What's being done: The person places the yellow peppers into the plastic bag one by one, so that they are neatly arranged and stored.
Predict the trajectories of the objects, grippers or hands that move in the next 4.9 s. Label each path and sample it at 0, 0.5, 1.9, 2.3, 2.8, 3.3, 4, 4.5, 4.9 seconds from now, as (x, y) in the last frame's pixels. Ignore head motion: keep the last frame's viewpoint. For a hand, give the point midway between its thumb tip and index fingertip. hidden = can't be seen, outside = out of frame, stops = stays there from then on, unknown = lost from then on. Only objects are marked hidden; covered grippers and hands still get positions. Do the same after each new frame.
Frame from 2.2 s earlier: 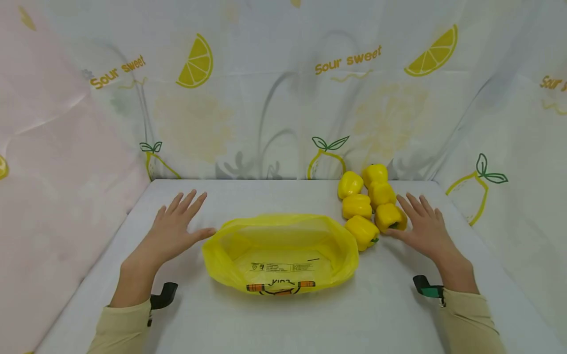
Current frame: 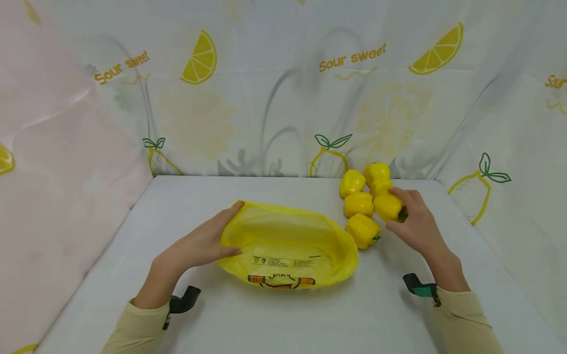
yellow bell pepper: (389, 206) (356, 213) (265, 232) (260, 229) stops
right hand: (386, 206) (355, 215) (258, 231) (255, 228) (256, 226) (279, 232) (346, 209) (357, 226) (355, 224)

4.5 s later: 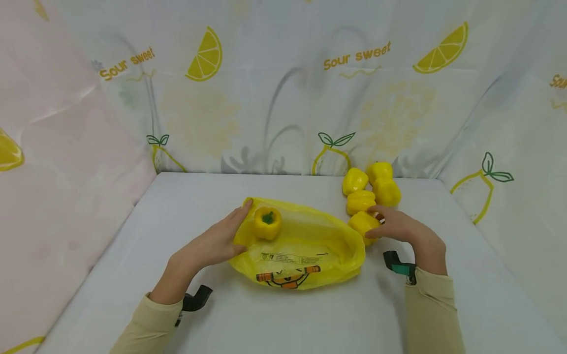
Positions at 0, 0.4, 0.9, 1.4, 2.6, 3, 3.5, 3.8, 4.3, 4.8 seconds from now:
yellow bell pepper: (364, 226) (363, 225) (365, 220) (365, 198) (300, 234) (296, 234) (294, 225) stops
right hand: (361, 224) (358, 222) (363, 215) (363, 194) (292, 233) (288, 234) (287, 223) (289, 222) (292, 219) (318, 196)

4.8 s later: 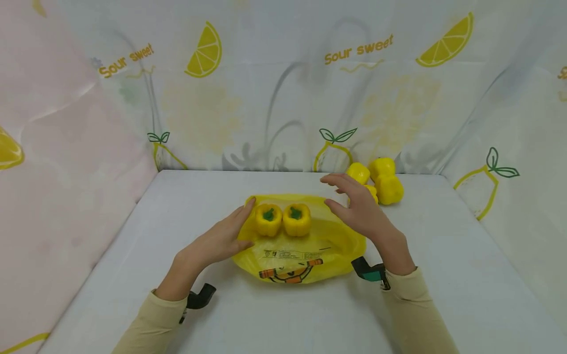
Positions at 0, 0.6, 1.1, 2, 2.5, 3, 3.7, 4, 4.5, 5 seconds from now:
yellow bell pepper: (371, 194) (371, 194) (361, 198) (356, 203) (356, 189) (329, 220) (326, 222) (323, 221) stops
right hand: (319, 193) (356, 180) (359, 193) (353, 200) (354, 188) (322, 221) (321, 219) (320, 219) (318, 215) (321, 208)

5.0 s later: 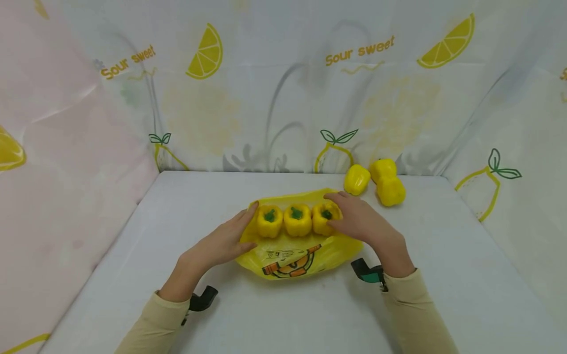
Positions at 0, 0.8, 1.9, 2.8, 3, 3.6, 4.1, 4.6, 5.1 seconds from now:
yellow bell pepper: (391, 192) (387, 187) (387, 186) (367, 168) (353, 174) (299, 216) (274, 247) (268, 245) (266, 246)
right hand: (322, 209) (379, 178) (385, 188) (363, 167) (347, 174) (294, 218) (273, 239) (268, 248) (270, 246)

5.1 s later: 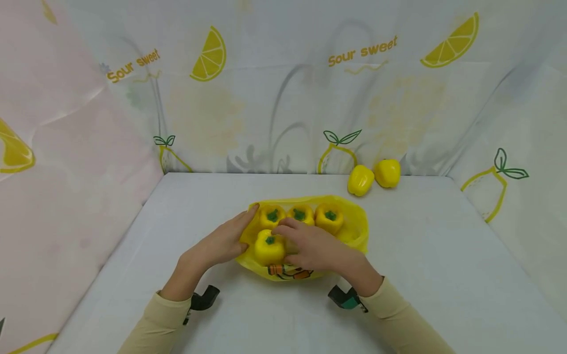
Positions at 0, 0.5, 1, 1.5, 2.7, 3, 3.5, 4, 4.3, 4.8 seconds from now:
yellow bell pepper: (360, 180) (360, 180) (358, 180) (356, 179) (363, 178) (355, 175) (313, 211) (296, 240) (296, 245) (296, 245)
yellow plastic bag: (301, 247) (301, 246) (301, 245) (301, 246) (301, 246) (301, 245) (300, 248) (300, 259) stops
right hand: (273, 247) (317, 192) (351, 171) (354, 176) (362, 170) (352, 168) (305, 210) (284, 241) (289, 243) (287, 245)

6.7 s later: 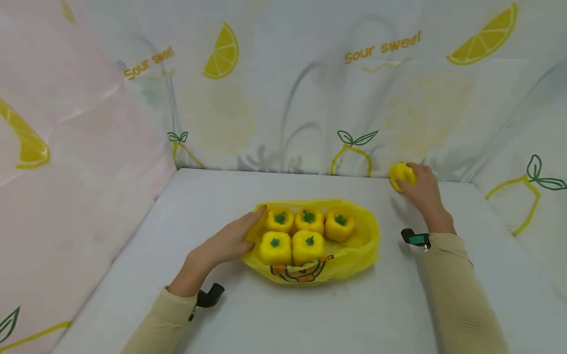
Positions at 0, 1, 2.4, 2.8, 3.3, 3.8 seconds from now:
yellow bell pepper: (401, 177) (397, 178) (392, 193) (377, 199) (343, 235) (340, 250)
right hand: (399, 172) (398, 173) (387, 187) (369, 195) (335, 235) (336, 248)

